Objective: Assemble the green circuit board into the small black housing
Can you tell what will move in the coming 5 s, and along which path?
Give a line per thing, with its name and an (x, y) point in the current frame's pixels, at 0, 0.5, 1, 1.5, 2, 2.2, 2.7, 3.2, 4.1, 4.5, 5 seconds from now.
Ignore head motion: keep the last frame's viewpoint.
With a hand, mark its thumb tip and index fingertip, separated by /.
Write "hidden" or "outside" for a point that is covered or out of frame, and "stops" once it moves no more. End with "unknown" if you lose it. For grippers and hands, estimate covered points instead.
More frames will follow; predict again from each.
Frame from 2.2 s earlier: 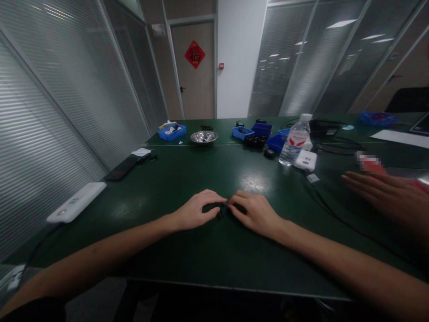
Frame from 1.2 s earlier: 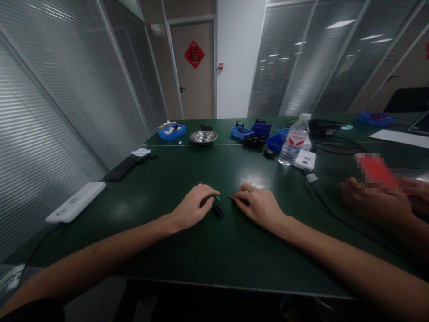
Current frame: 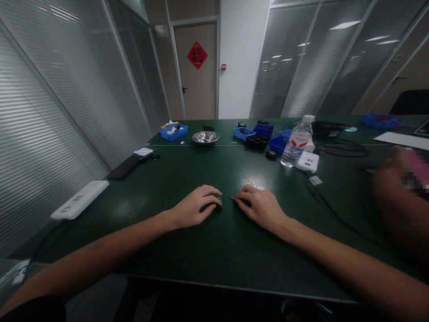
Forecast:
small black housing: (219, 207) (218, 207) (155, 177) (136, 176) (136, 176) (136, 178) (137, 176) (137, 177) (136, 177) (142, 174) (143, 175)
left hand: (215, 207)/(224, 206) (213, 210)/(223, 207) (153, 180)/(157, 177) (134, 176)/(138, 173) (134, 177)/(137, 173) (134, 178)/(134, 175) (138, 177)/(137, 174) (139, 178)/(138, 175) (140, 176)/(136, 176) (142, 174)/(142, 174) (142, 174)/(144, 175)

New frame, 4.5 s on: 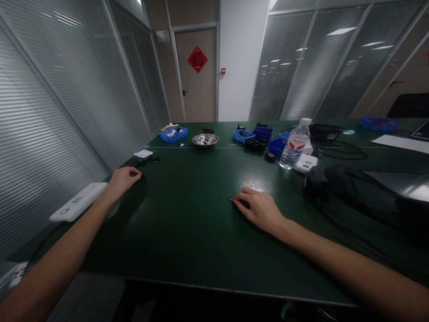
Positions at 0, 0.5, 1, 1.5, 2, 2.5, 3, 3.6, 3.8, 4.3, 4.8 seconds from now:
small green circuit board: hidden hidden hidden hidden (224, 201) (224, 201) (224, 201) (225, 201) (225, 201) (223, 200) (218, 208)
small black housing: (141, 176) (143, 177) (142, 176) (213, 199) (223, 203) (223, 204) (223, 204) (224, 203) (224, 204) (222, 203) (218, 210)
left hand: (141, 176)/(142, 175) (141, 176)/(144, 177) (141, 176)/(142, 177) (204, 204)/(215, 198) (209, 208)/(221, 201) (210, 212)/(224, 202) (210, 211)/(224, 202) (210, 211)/(224, 202) (210, 211)/(224, 202) (210, 212)/(223, 202) (213, 214)/(215, 209)
right hand: (237, 202)/(234, 202) (237, 202)/(234, 202) (237, 202)/(235, 203) (236, 203)/(235, 202) (237, 203)/(235, 201) (237, 206)/(237, 205) (238, 206)/(238, 206) (241, 204)/(242, 204) (240, 205)/(242, 205) (239, 205)/(238, 205) (236, 213)/(233, 210)

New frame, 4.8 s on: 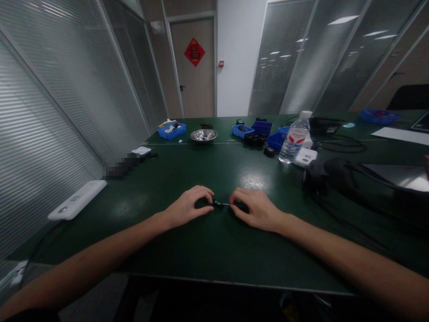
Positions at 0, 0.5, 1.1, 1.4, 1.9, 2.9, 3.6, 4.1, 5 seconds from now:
small black-handled screwdriver: (235, 205) (230, 210) (230, 211) (231, 212) (231, 212) (229, 213) (230, 210) (230, 210) (236, 201)
small green circuit board: (217, 203) (214, 207) (215, 209) (215, 209) (216, 208) (217, 212) (217, 206) hidden hidden
small black housing: (217, 206) (212, 208) (211, 209) (215, 211) (216, 211) (217, 215) (217, 210) (216, 210) (210, 204)
left hand: (212, 210)/(214, 205) (215, 214)/(217, 207) (216, 216)/(221, 209) (217, 215)/(222, 208) (217, 214)/(222, 207) (220, 219)/(226, 212) (216, 206)/(222, 208) (209, 200)/(216, 198) (210, 208)/(213, 205)
right hand: (235, 208)/(232, 206) (230, 212)/(228, 210) (230, 215)/(227, 213) (230, 216)/(227, 215) (229, 215)/(227, 215) (227, 215)/(227, 215) (229, 212)/(228, 212) (229, 211)/(229, 212) (233, 203)/(233, 203)

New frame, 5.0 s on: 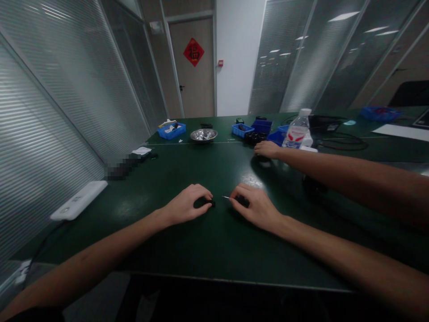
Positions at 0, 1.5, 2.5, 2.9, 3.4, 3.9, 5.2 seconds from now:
small black housing: (210, 203) hidden (133, 174) (134, 175) (195, 191) (221, 205) (224, 205)

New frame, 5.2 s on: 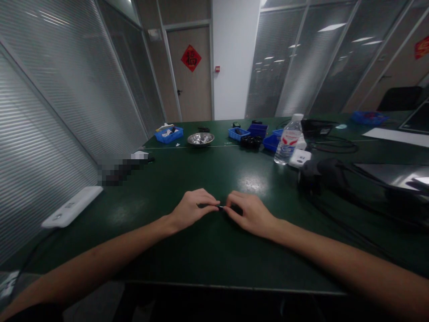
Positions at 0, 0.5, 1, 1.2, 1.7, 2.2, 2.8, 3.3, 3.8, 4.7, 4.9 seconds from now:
small black-handled screwdriver: (230, 207) (230, 208) (233, 204) (236, 200) stops
small black housing: (220, 209) (219, 210) (220, 210) (220, 210) (220, 210) (220, 210) (220, 210) (219, 210) (217, 208) (136, 178) (136, 178)
left hand: (218, 211)/(223, 206) (220, 217)/(224, 205) (219, 207)/(228, 202) (216, 203)/(226, 199) (212, 203)/(222, 198) (214, 205)/(223, 199) (214, 206)/(223, 200) (215, 211)/(226, 205) (216, 210)/(222, 206) (134, 181)/(136, 176) (134, 179)/(136, 176)
right hand: (227, 209)/(229, 210) (227, 209)/(228, 209) (230, 203)/(233, 205) (234, 200)/(236, 202) stops

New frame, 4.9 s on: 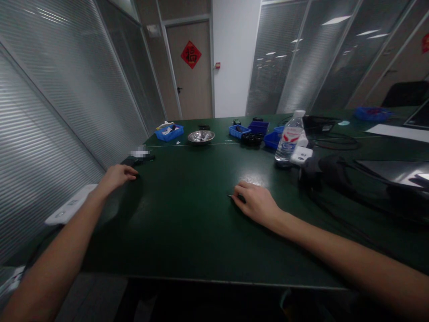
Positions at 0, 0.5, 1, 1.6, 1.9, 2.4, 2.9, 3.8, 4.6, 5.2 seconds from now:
small black-handled screwdriver: (237, 197) (236, 197) (237, 198) (237, 198) (237, 197) (231, 204) (230, 207) stops
small green circuit board: hidden hidden hidden hidden hidden (208, 201) (216, 207) stops
small black housing: (137, 176) (136, 176) (137, 176) (137, 176) (137, 176) (207, 204) (217, 210) stops
left hand: (135, 177)/(137, 174) (135, 177)/(137, 174) (135, 177)/(136, 175) (135, 178)/(136, 177) (135, 178)/(136, 177) (203, 202)/(206, 200) (217, 212)/(220, 203) (217, 214)/(223, 208) stops
right hand: (235, 197)/(237, 199) (234, 197)/(237, 199) (234, 197)/(237, 199) (235, 197)/(237, 199) (234, 197)/(237, 199) (229, 204)/(230, 204) (228, 209)/(229, 209) (227, 209)/(226, 209) stops

